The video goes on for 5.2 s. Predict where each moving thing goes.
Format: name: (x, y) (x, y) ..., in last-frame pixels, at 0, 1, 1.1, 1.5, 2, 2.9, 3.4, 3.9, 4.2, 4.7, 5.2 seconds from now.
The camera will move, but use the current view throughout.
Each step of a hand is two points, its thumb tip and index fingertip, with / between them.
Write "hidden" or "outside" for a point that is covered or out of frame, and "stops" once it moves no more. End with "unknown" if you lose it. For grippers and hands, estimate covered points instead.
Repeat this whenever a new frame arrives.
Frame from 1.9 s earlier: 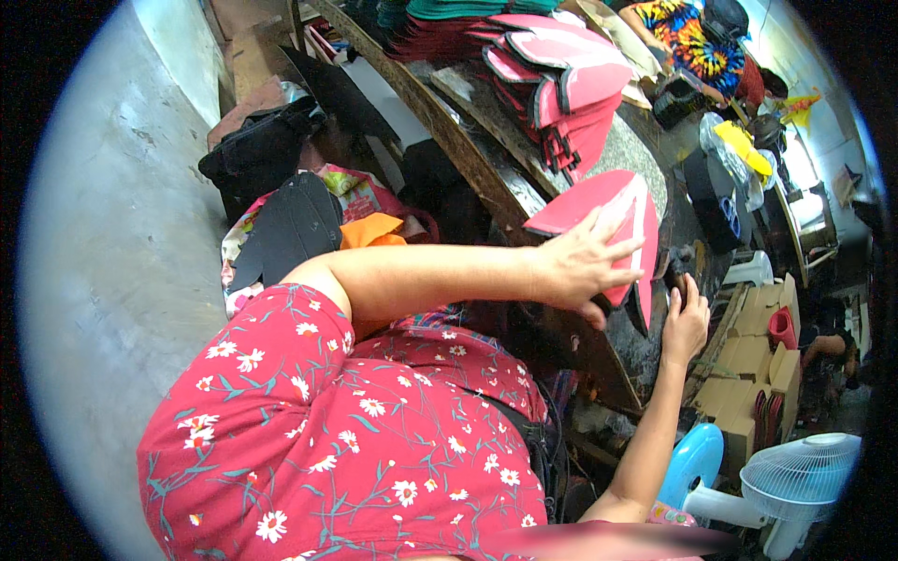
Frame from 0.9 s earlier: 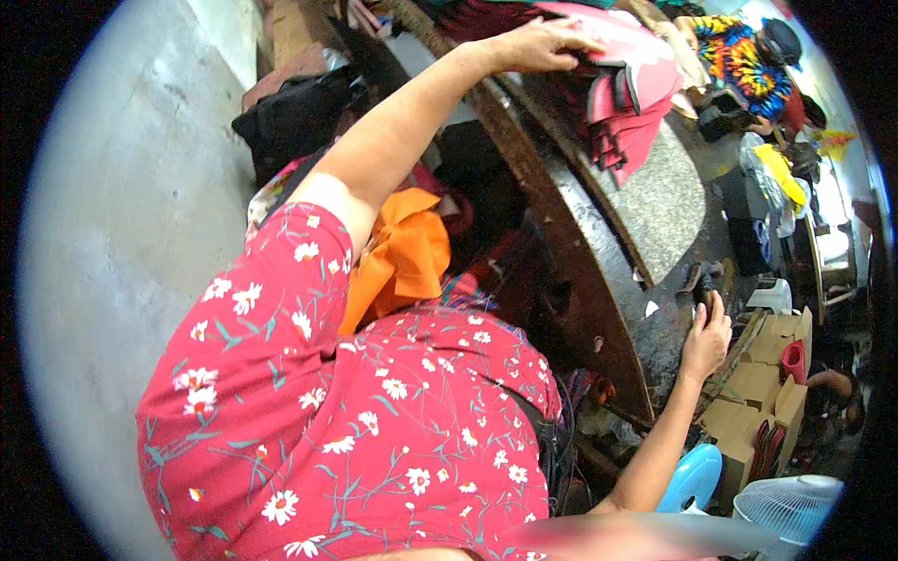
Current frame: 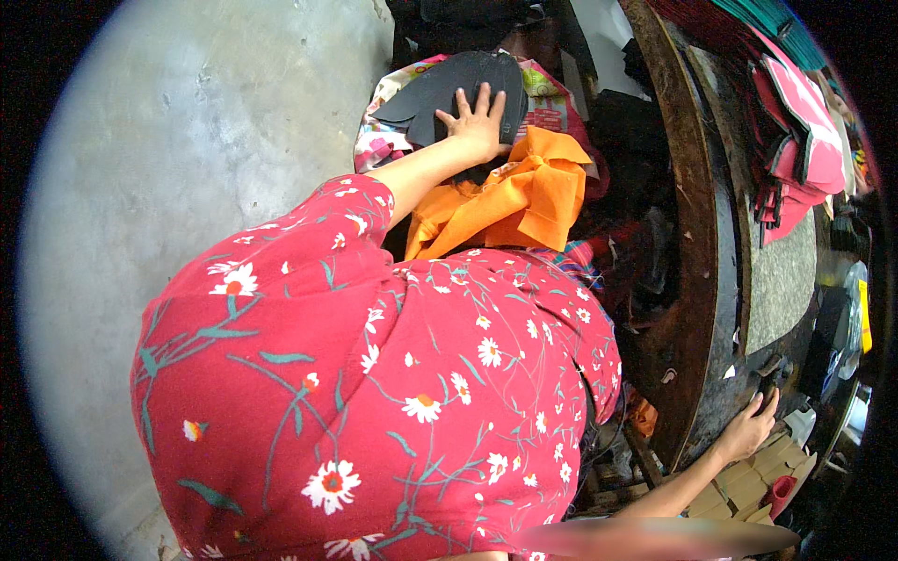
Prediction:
claw hammer: (769, 383) (767, 384) (768, 384) (810, 384) (771, 336) (779, 358) (781, 385) (769, 377) stops
pink and black shoe upper: (456, 95) (767, 349) (766, 345) (754, 338) (748, 328) (765, 286) (790, 312) (818, 133) (813, 133) (810, 123) (810, 123)
pink and black shoe upper: hidden (487, 89) (487, 89) (487, 89) (487, 89) (487, 89) (487, 89) (487, 89) (487, 89) (487, 89) (473, 105)
left hand: (505, 148)/(500, 96) (773, 267)/(786, 263) (772, 266)/(783, 262) (764, 258)/(775, 255) (767, 254)/(777, 253) (767, 214)/(772, 205) (816, 266)/(827, 259) (817, 151)/(821, 112) (802, 141)/(811, 110) (550, 86)/(543, 51) (473, 158)/(497, 93)
right hand: (763, 395)/(779, 389) (753, 396)/(769, 394) (753, 396)/(769, 393) (798, 397)/(805, 384) (774, 358)/(783, 342) (779, 382)/(790, 366) (772, 399)/(784, 390) (762, 396)/(777, 388) stops

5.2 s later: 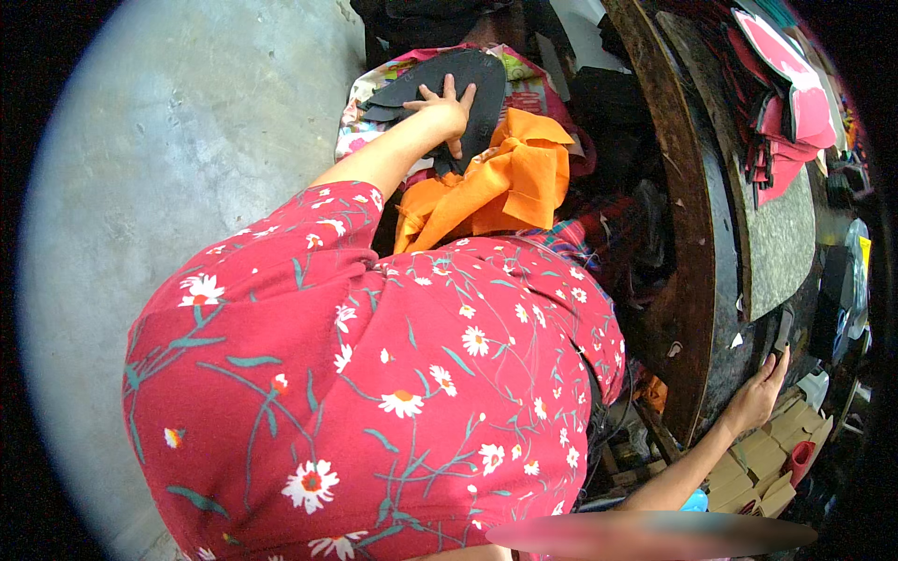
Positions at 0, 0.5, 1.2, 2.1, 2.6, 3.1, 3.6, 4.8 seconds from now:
claw hammer: (780, 341) (780, 336) (793, 354) (777, 285) (812, 312) (783, 309) (780, 319) (775, 336)
pink and black shoe upper: (449, 98) (454, 95) (762, 275) (745, 271) (749, 257) (763, 255) (774, 250) (802, 77)
left hand: (455, 151)/(473, 84) (433, 113)/(469, 90) (718, 193)/(727, 187) (735, 220)/(742, 209) (725, 199)/(737, 185) (741, 203)/(751, 179) (761, 194)/(762, 174) unknown
right hand: (774, 357)/(789, 345) (773, 355)/(788, 344) (784, 372)/(794, 364) (781, 309)/(790, 291) (807, 330)/(815, 314) (791, 337)/(798, 322) (784, 339)/(795, 324) (766, 360)/(786, 348)

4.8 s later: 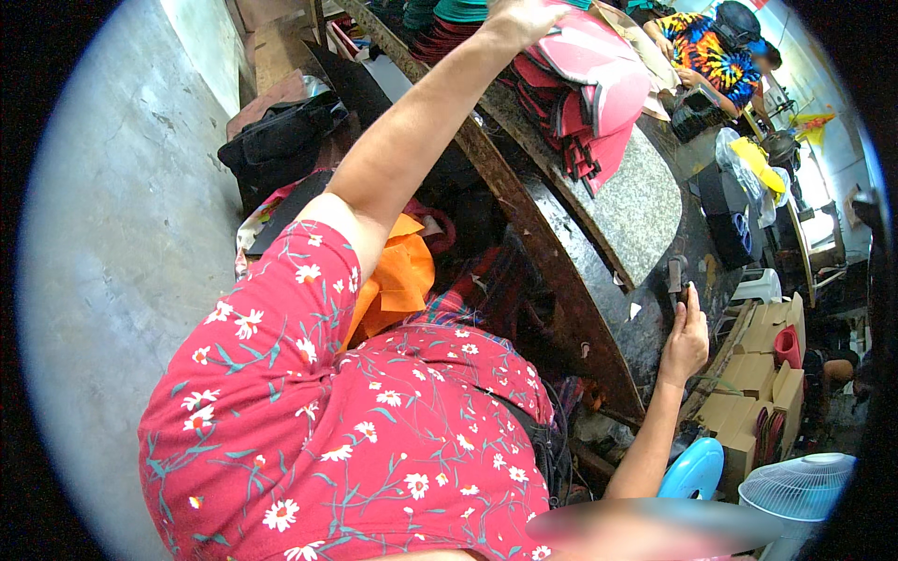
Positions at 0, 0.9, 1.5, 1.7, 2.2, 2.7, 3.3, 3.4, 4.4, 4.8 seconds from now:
claw hammer: (678, 282) (678, 282) (676, 282) (677, 281) (677, 281) (676, 280) (672, 286) (673, 287) (773, 356) (754, 340)
stack of pink and black shoe uppers: (292, 208) (292, 208) (292, 208) (305, 227) (304, 224) (291, 215) (324, 180) (382, 187) (719, 286) (701, 274)
pink and black shoe upper: hidden hidden hidden hidden hidden hidden hidden hidden (708, 257) (691, 252)
left hand: (556, 0)/outside (366, 182)/(348, 150) (358, 246)/(330, 202) (357, 250)/(332, 203) (350, 237)/(343, 194) (324, 217)/(326, 211) (315, 154)/(334, 127) (342, 163)/(361, 132) (709, 226)/(721, 204) (688, 222)/(683, 188)
right hand: (681, 305)/(693, 283) (679, 299)/(693, 278) (679, 300)/(691, 280) (679, 300)/(691, 279) (678, 299)/(690, 279) (678, 299)/(690, 279) (676, 301)/(687, 281) (674, 301)/(687, 282) (768, 366)/(761, 355) (751, 359)/(750, 344)

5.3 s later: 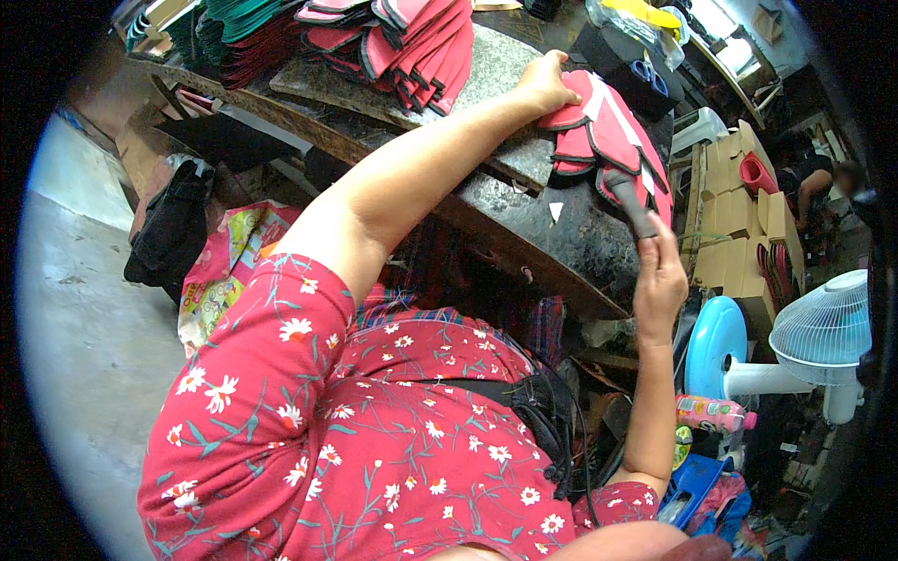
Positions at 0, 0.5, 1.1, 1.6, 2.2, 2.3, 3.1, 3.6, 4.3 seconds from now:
claw hammer: (636, 217) (617, 237) (644, 84) (556, 121) (564, 97) (581, 84) (577, 139) (609, 204) (606, 212)
pink and black shoe upper: (596, 119) (550, 107) (501, 172) (518, 148) (507, 158) (495, 162) (498, 126) (484, 25) (425, 31)
left hand: (583, 103)/(563, 57) (510, 67)/(514, 43) (452, 140)/(458, 116) (473, 109)/(475, 101) (454, 115)/(457, 110) (444, 118)/(447, 112) (446, 92)/(447, 86) outside outside
right hand: (648, 236)/(652, 215) (630, 247)/(632, 220) (645, 105)/(639, 83) (580, 124)/(572, 108) (585, 109)/(577, 94) (584, 99)/(578, 84) (603, 148)/(597, 133) (622, 222)/(623, 209) (612, 224)/(616, 205)

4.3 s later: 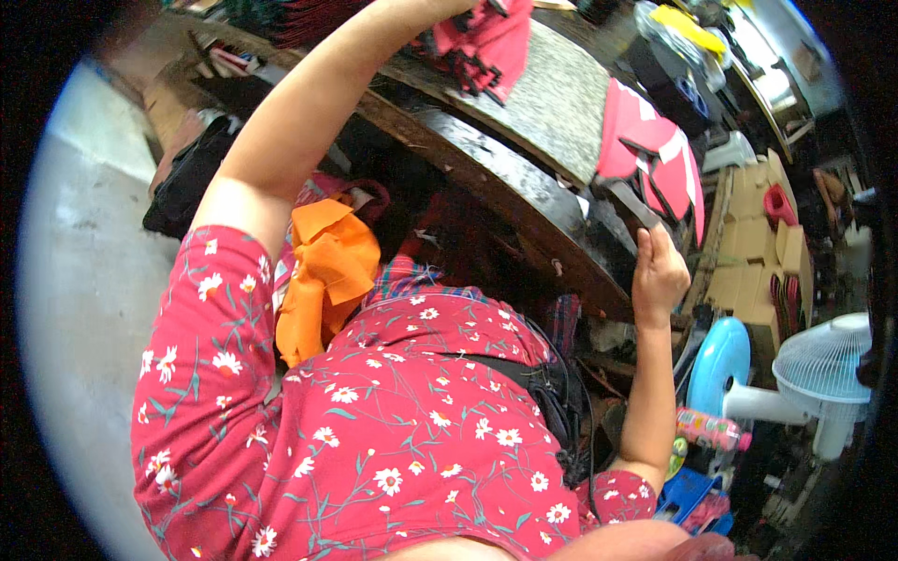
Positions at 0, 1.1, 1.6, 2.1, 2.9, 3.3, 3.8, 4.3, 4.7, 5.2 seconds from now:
claw hammer: (638, 217) (656, 215) (640, 105) (616, 95) (634, 164) (625, 143) (640, 100) (644, 97) (634, 122) (602, 138)
pink and black shoe upper: (643, 133) (576, 141) (556, 162) (541, 177) (547, 127) (558, 176) (546, 181) (552, 168) (570, 151) (575, 142)
left hand: outside (527, 116)/(520, 80) (504, 145)/(502, 113) (486, 150)/(487, 117) (497, 97)/(491, 72) (500, 147)/(501, 116) (491, 152)/(495, 120) (499, 136)/(500, 110) (521, 119)/(516, 93) (531, 111)/(526, 95)
right hand: (643, 230)/(649, 212) (666, 229)/(667, 202) (652, 121)/(647, 102) (638, 107)/(637, 93) (652, 172)/(654, 165) (640, 154)/(638, 143) (652, 110)/(652, 101) (650, 114)/(642, 101) (650, 135)/(642, 118) (619, 141)/(618, 129)

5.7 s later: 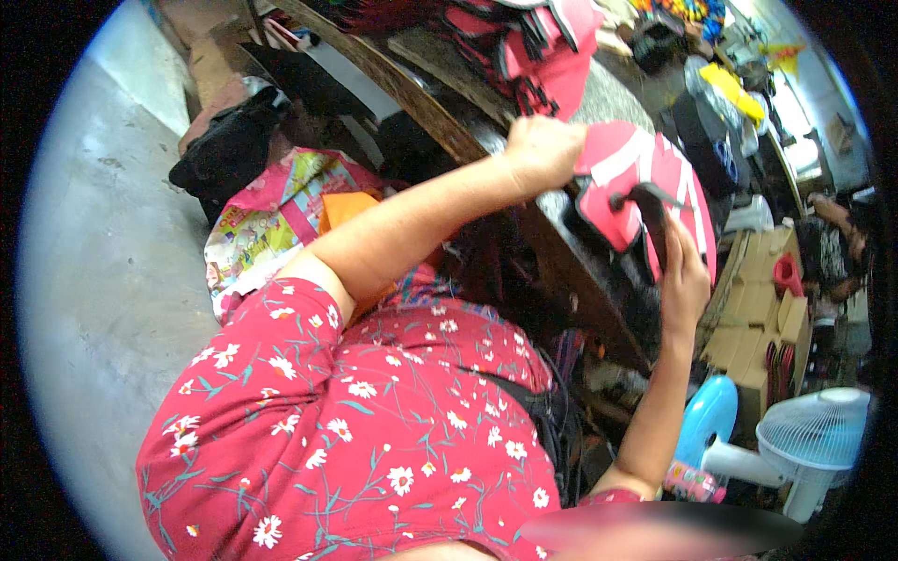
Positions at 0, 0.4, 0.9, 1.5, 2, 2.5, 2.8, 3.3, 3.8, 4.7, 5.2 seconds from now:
claw hammer: (652, 217) (677, 262) (672, 257) (671, 258) (669, 258) (701, 210) (643, 177) (652, 181) (662, 172) (647, 168) (651, 197)
pink and black shoe upper: (617, 182) (649, 94) (531, 4) hidden hidden hidden hidden hidden hidden hidden hidden
pink and black shoe upper: hidden (676, 198) (676, 198) (677, 198) (684, 188) (573, 209) (577, 213) (604, 195) (606, 192) (590, 178) (592, 172)
left hand: (572, 155)/(574, 140) (621, 46)/(640, 28) (558, 24)/outside (659, 215)/(635, 172) (667, 165)/(663, 140) (517, 165)/(538, 146) (526, 167)/(545, 145) (558, 147)/(571, 133) (563, 142)/(573, 135) (545, 126)/(555, 114) (547, 119)/(558, 108)
right hand: (674, 235)/(672, 219) (685, 280)/(690, 268) (683, 278)/(687, 262) (680, 276)/(684, 264) (681, 278)/(684, 267) (716, 232)/(704, 206) (656, 188)/(662, 170) (665, 198)/(668, 181) (653, 196)/(656, 174) (656, 179)/(660, 165) (667, 212)/(672, 189)

